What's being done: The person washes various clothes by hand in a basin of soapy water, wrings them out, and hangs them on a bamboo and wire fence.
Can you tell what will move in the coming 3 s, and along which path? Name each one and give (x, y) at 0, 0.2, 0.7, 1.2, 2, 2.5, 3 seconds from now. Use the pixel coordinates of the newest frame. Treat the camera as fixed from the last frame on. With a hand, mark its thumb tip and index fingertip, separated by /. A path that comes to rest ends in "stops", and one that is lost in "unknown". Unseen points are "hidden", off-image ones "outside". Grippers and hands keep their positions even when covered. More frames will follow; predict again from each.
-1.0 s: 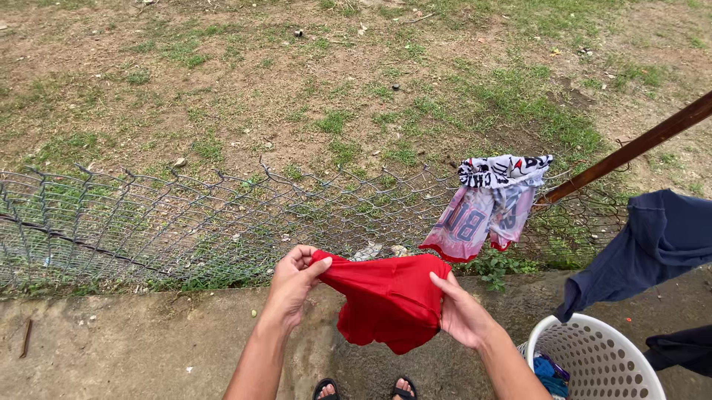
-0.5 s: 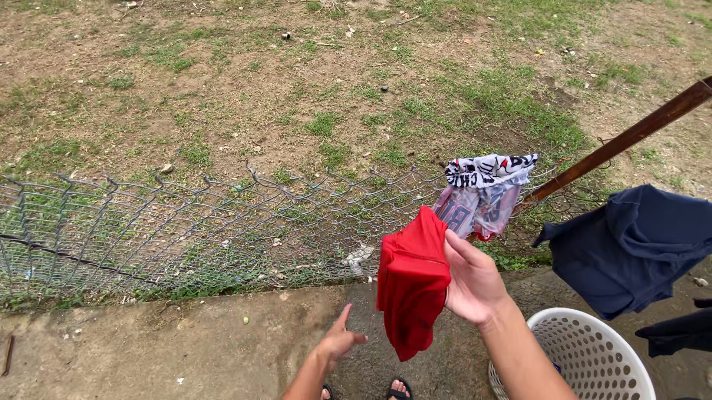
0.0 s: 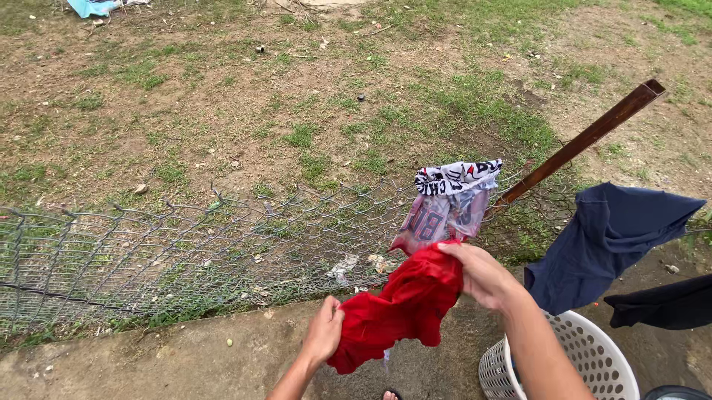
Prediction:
red garment: (398, 306) (376, 327) (317, 314) (392, 306) (344, 304) (338, 234) (342, 244)
left hand: (342, 310)/(341, 311) (357, 276)/(360, 278) (363, 279)/(336, 234) (363, 288)/(357, 280) (257, 259)/(289, 250) (245, 212)/(263, 194) (262, 223)/(272, 215)
right hand: (470, 229)/(438, 228) (446, 252)/(416, 257) (364, 254)/(355, 257) (359, 238)/(364, 240) (434, 261)/(420, 251) (411, 194)/(406, 190) (409, 201)/(406, 187)

